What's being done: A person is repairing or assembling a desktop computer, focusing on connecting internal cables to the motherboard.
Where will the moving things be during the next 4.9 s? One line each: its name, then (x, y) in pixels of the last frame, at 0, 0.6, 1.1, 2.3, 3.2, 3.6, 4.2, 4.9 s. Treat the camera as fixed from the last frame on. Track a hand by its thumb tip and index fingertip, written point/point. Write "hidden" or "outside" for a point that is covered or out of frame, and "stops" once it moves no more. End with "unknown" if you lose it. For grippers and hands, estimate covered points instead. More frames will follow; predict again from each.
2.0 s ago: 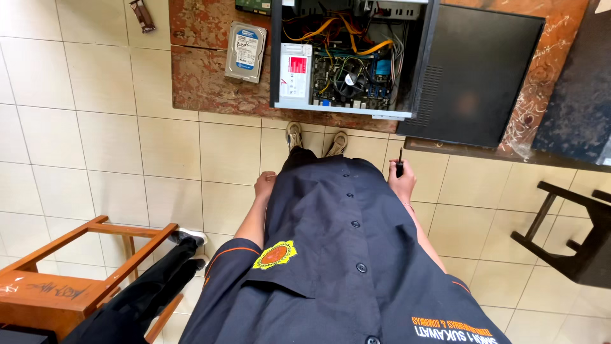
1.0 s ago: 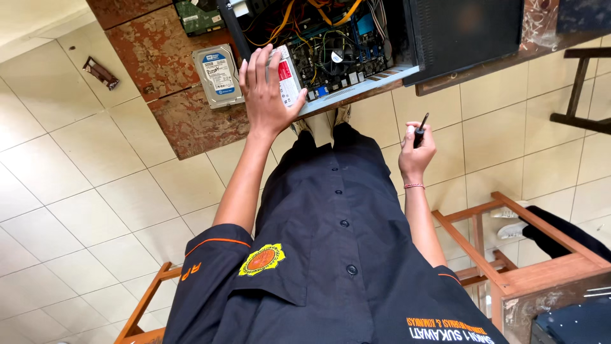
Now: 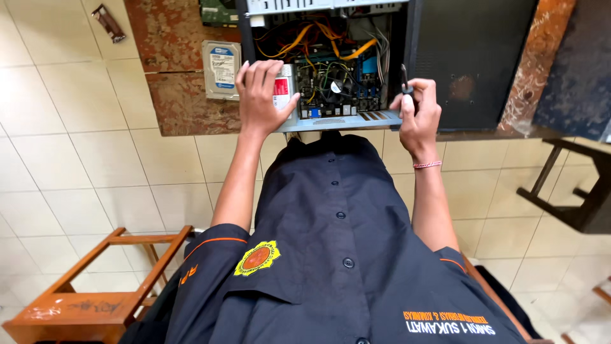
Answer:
black-handled screwdriver: (406, 86) (400, 104) (401, 103) (426, 72) (230, 108) (236, 109) (243, 111) (252, 90)
left hand: (301, 93)/(282, 64) (301, 91)/(283, 62) (335, 98)/(332, 74) (344, 80)/(340, 71) (214, 95)/(220, 96) (238, 105)/(236, 105) (245, 103)/(245, 106) (255, 88)/(246, 89)
right hand: (406, 95)/(406, 90) (398, 108)/(397, 98) (400, 107)/(400, 99) (414, 78)/(416, 76) (435, 68)/(431, 64) (411, 83)/(409, 83) (382, 78)/(381, 75) (372, 79)/(372, 77)

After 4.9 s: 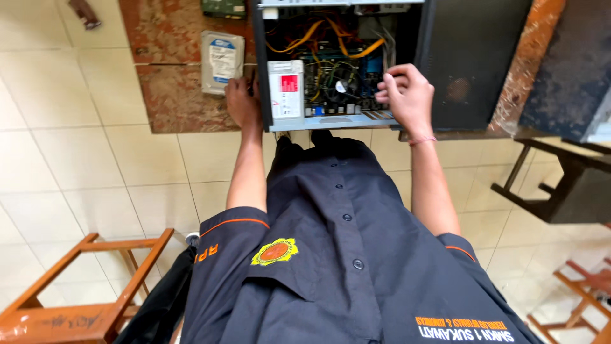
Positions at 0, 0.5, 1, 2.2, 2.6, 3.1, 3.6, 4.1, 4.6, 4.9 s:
black-handled screwdriver: (252, 84) (253, 92) (254, 103) stops
yellow SATA data cable: (340, 42) (338, 50) (338, 50) (342, 47) (347, 52) (343, 57) (338, 56) (328, 44) (308, 50) (299, 56)
left hand: (257, 83)/(247, 82) (289, 97)/(292, 96) (381, 95)/(376, 72) (387, 99)/(375, 59) (385, 101)/(380, 62) (342, 107)/(346, 105) (319, 42)/(311, 39) (318, 58)/(306, 66) (285, 72)/(288, 70) (280, 76)/(277, 78)
right hand: (387, 75)/(386, 74) (389, 50)/(379, 48) (386, 42)/(384, 44) (393, 39)/(388, 43) (388, 54)/(384, 53) (377, 96)/(378, 88) (369, 103)/(370, 97) (366, 74)/(360, 58) (357, 67)/(355, 55) (327, 88)/(329, 66)

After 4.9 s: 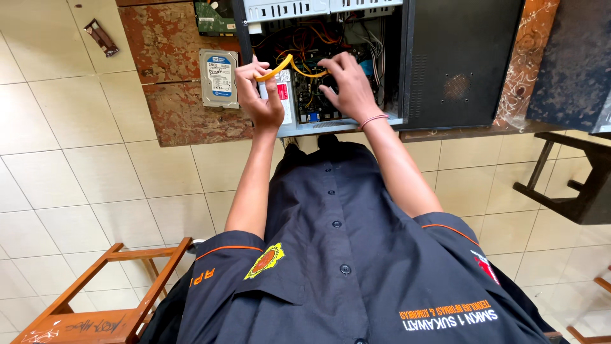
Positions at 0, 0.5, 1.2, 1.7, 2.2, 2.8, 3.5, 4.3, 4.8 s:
yellow SATA data cable: (290, 57) (290, 71) (289, 91) (273, 117) (273, 99) (273, 94) (274, 93) (277, 90) (284, 93)
left hand: (267, 76)/(266, 78) (262, 85)/(268, 82) (261, 100)/(260, 97) (261, 97)/(268, 103) (232, 48)/(230, 48) (257, 27)/(233, 17) stops
right hand: (320, 87)/(320, 65) (302, 107)/(307, 106) (262, 50)/(260, 37) (249, 43)/(258, 47) (247, 47)/(254, 51) (258, 51)/(266, 41) (253, 40)/(260, 53) (252, 44)/(255, 52) (261, 45)/(253, 48)

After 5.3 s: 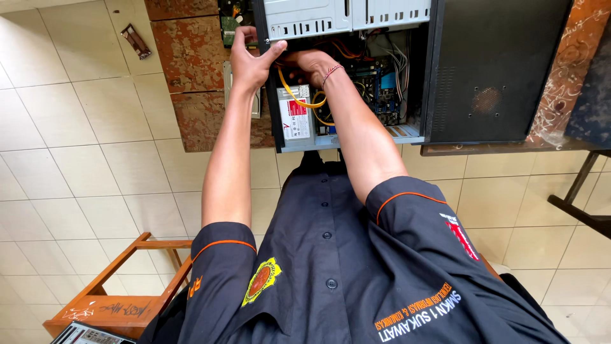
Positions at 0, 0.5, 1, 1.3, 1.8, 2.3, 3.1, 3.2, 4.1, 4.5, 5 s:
yellow SATA data cable: (305, 104) (309, 101) (307, 110) (293, 113) (288, 115) (299, 107) (318, 111) (318, 111) (311, 111) (313, 100) (315, 103)
multicolored power supply wires: (346, 51) (346, 51) (346, 51) (346, 51) (346, 51) (346, 51) (338, 64) (339, 65) (343, 58) stops
right hand: (278, 57)/(276, 62) (277, 59)/(275, 65) (282, 58)/(280, 61) (276, 60)/(285, 66) (282, 59)/(286, 58) (282, 59)/(291, 72) (347, 91)/(341, 91) (339, 89)/(337, 92) (285, 55)/(275, 59) (277, 53)/(278, 57) (275, 68)/(272, 66)

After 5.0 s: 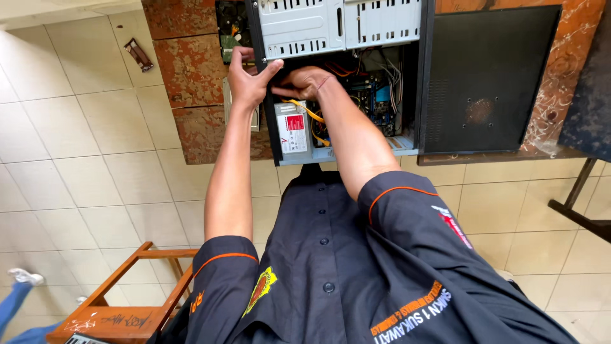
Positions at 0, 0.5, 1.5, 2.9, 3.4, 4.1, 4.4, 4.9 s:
yellow SATA data cable: (313, 115) (323, 119) (378, 132) (373, 86) (376, 156) (392, 162) (413, 154) (508, 136)
left hand: (280, 60)/(256, 54) (281, 64)/(257, 58) (366, 134)/(372, 124) (305, 109)/(308, 98) (325, 115)/(343, 109) (352, 126)/(353, 120) (375, 118)/(374, 115) (471, 141)/(477, 123)
right hand: (274, 81)/(272, 79) (288, 77)/(281, 84) (377, 101)/(365, 99) (380, 123)/(372, 125) (396, 133)/(399, 131) (415, 141)/(420, 140) (444, 142)/(450, 145) (557, 136)/(567, 140)

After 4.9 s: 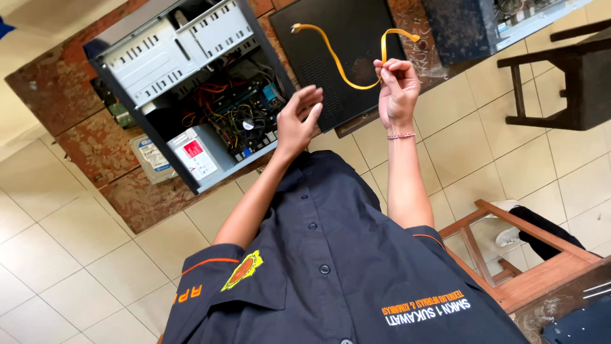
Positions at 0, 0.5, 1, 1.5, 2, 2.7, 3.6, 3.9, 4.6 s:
yellow SATA data cable: (355, 87) (336, 88) (339, 94) stops
multicolored power supply wires: (213, 97) (213, 97) (213, 97) (213, 97) (213, 97) (219, 99) (235, 97) (240, 100) (246, 99)
left hand: (320, 106)/(316, 88) (248, 143)/(250, 139) (192, 203)/(190, 199) (203, 211)/(202, 209) (156, 160)/(147, 159) (179, 155)/(170, 152) (204, 112)/(204, 109) (173, 127)/(177, 123) (218, 120)/(213, 114)
right hand: (383, 69)/(390, 68) (355, 67)/(358, 60) (366, 80)/(371, 61) (351, 111)/(348, 103) (225, 95)/(221, 94) (226, 93)/(229, 88) (235, 96)/(236, 93) (241, 93)/(239, 102) (243, 103)/(251, 107)

